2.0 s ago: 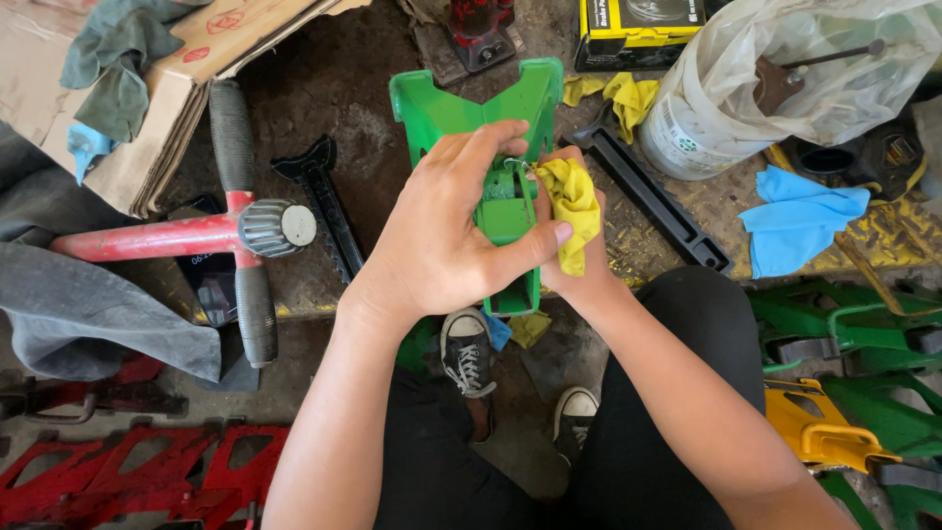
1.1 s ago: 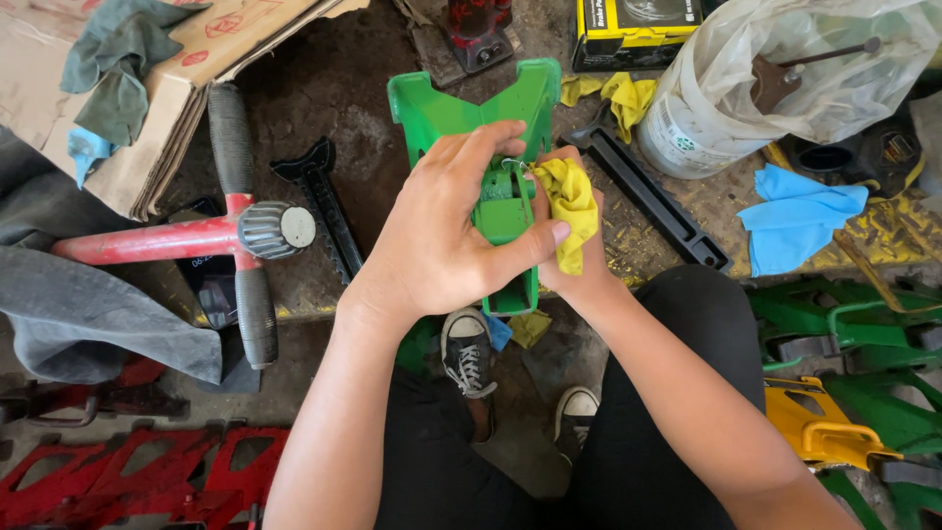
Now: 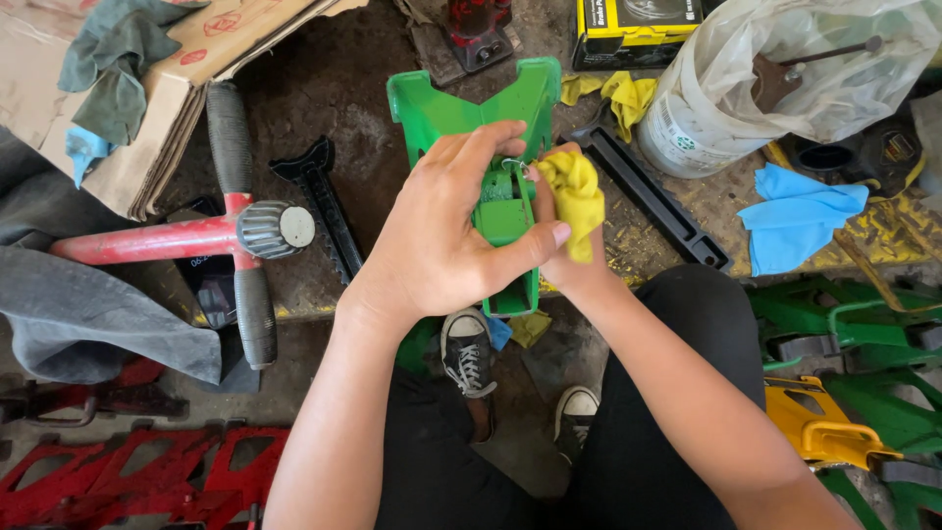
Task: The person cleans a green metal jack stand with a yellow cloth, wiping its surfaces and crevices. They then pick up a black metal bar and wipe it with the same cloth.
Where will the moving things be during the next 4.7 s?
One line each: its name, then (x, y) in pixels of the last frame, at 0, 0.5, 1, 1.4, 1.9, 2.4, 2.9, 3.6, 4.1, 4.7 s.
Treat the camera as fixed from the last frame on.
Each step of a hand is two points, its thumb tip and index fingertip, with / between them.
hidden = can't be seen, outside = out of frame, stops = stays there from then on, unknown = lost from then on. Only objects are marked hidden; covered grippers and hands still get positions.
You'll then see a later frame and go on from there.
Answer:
yellow wiping cloth: (574, 200) (563, 226) (569, 256) (560, 244) (567, 254) (584, 196) (592, 189) (538, 167) (529, 127) (531, 79)
left hand: (557, 240)/(518, 128) (559, 239)/(520, 129) (556, 244)/(519, 132) (558, 245)/(518, 131) (557, 243)/(519, 130) (555, 243)/(517, 130) (558, 256)/(524, 158) (553, 260)/(535, 129) (552, 262)/(562, 151) (557, 255)/(520, 134)
right hand: (531, 174)/(539, 170) (531, 193)/(528, 186) (514, 224)/(527, 197) (512, 215)/(530, 188) (524, 208)/(539, 187) (548, 182)/(555, 159) (566, 183)/(540, 163) (512, 189)/(520, 124) (533, 174)/(502, 110) (541, 88)/(534, 82)

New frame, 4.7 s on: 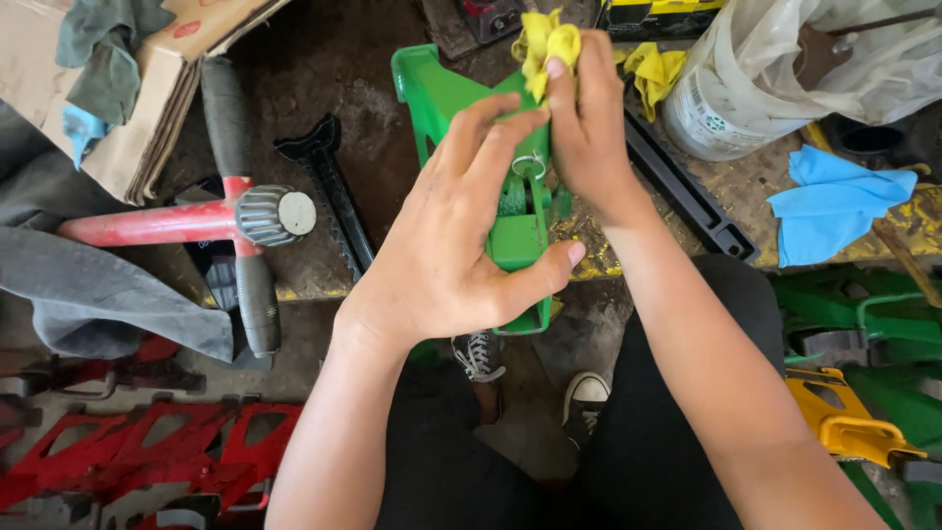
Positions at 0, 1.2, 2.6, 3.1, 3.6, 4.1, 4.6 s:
yellow wiping cloth: (546, 52) (578, 161) (569, 187) (579, 217) (538, 220) (527, 196) (545, 183)
left hand: (570, 255)/(532, 120) (568, 275)/(541, 146) (573, 268)/(535, 145) (573, 279)/(555, 128) (568, 260)/(530, 79) (538, 240)/(556, 136) (535, 220)/(558, 134)
right hand: (557, 62)/(549, 55) (565, 182)/(571, 162) (535, 253)/(562, 187) (572, 269)/(577, 230) (590, 179)/(545, 209) (500, 201)/(511, 137) (513, 271)/(578, 141)

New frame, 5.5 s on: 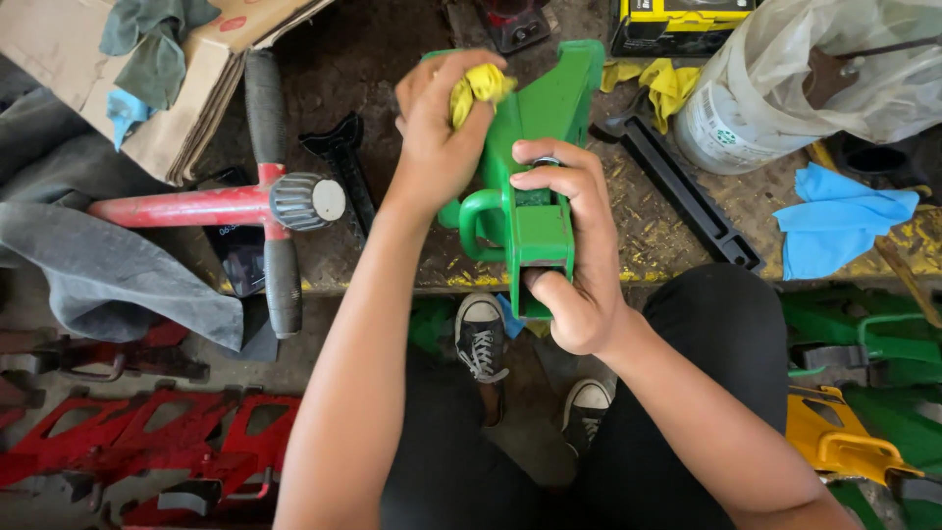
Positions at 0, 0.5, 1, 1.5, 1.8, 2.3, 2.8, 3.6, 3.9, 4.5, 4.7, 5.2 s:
yellow wiping cloth: (478, 90) (442, 77) (420, 75) stops
left hand: (484, 106)/(494, 65) (452, 85)/(452, 55) (433, 69)/(428, 52) (433, 75)/(426, 51) (434, 75)/(426, 51) stops

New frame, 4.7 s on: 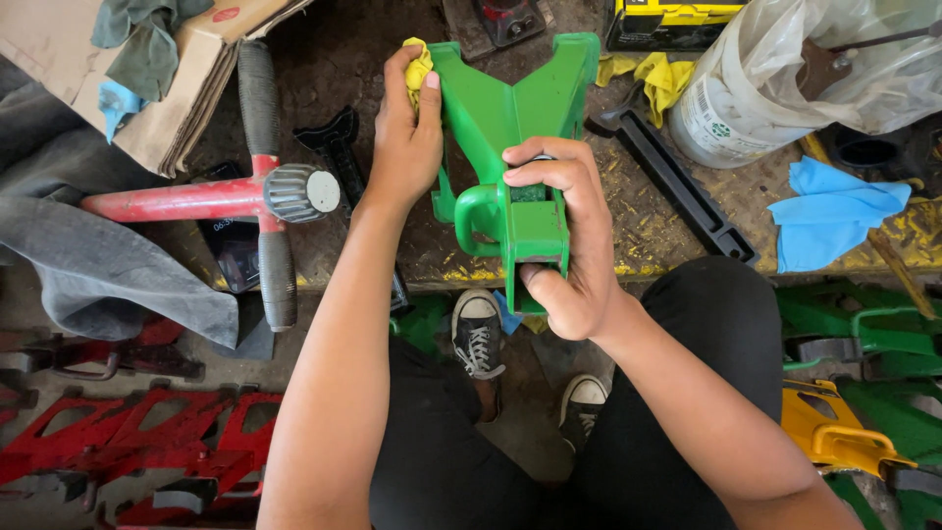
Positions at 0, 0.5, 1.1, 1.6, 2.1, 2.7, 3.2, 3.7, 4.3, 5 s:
yellow wiping cloth: (418, 68) (417, 67) (413, 77) (424, 153) (429, 151) (415, 135) (414, 124) (424, 132) (448, 61) (415, 59)
left hand: (431, 77)/(418, 46) (430, 78)/(417, 46) (429, 80)/(416, 62) (420, 111)/(454, 136) (422, 109)/(453, 113) (388, 92)/(419, 101) (349, 76)/(434, 81) (384, 63)/(444, 97) (475, 52)/(449, 22) (430, 58)/(409, 41)

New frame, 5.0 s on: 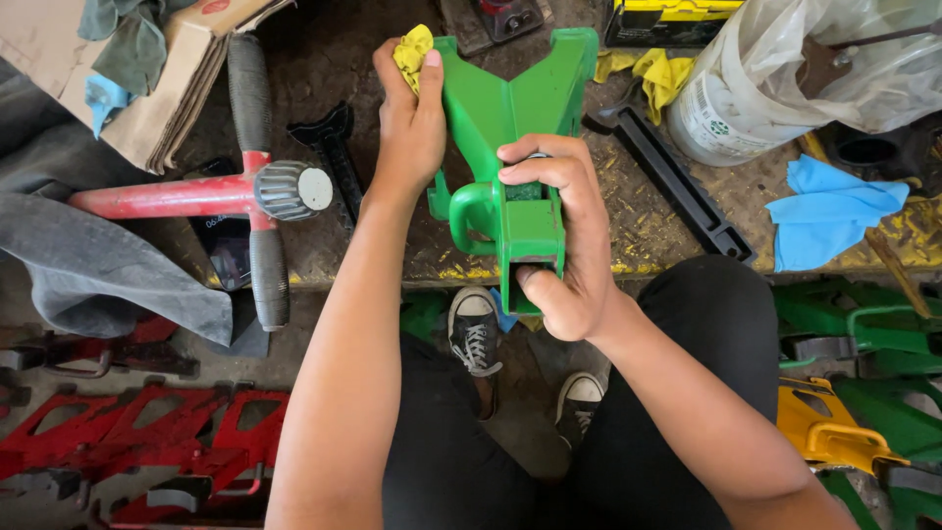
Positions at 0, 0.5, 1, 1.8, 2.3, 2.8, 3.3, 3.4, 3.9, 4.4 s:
yellow wiping cloth: (414, 56) (413, 56) (415, 56) (428, 61) (486, 71) (437, 45) stops
left hand: (429, 55)/(408, 38) (431, 55)/(411, 40) (433, 55)/(411, 41) (436, 57)/(428, 36) (472, 54)/(486, 53) (430, 52)/(426, 26) stops

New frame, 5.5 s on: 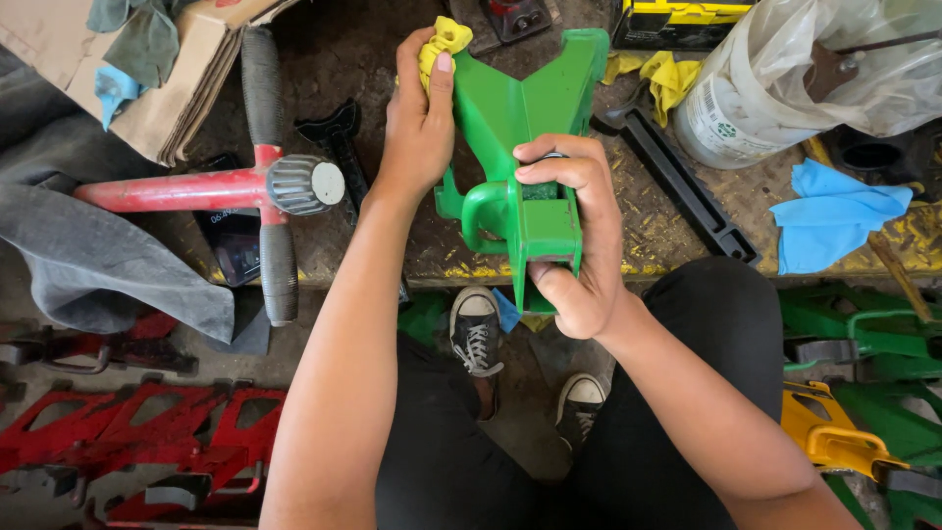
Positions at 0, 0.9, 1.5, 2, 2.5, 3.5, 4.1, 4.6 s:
yellow wiping cloth: (443, 47) (417, 49) (416, 83) (404, 61) (417, 84) (411, 70) (412, 75) (429, 88)
left hand: (443, 60)/(435, 28) (416, 59)/(412, 46) (396, 43)/(428, 52) (424, 58)/(436, 64) (422, 66)/(443, 89) (423, 67)/(430, 64) (430, 77)/(441, 92) (431, 81)/(445, 97)

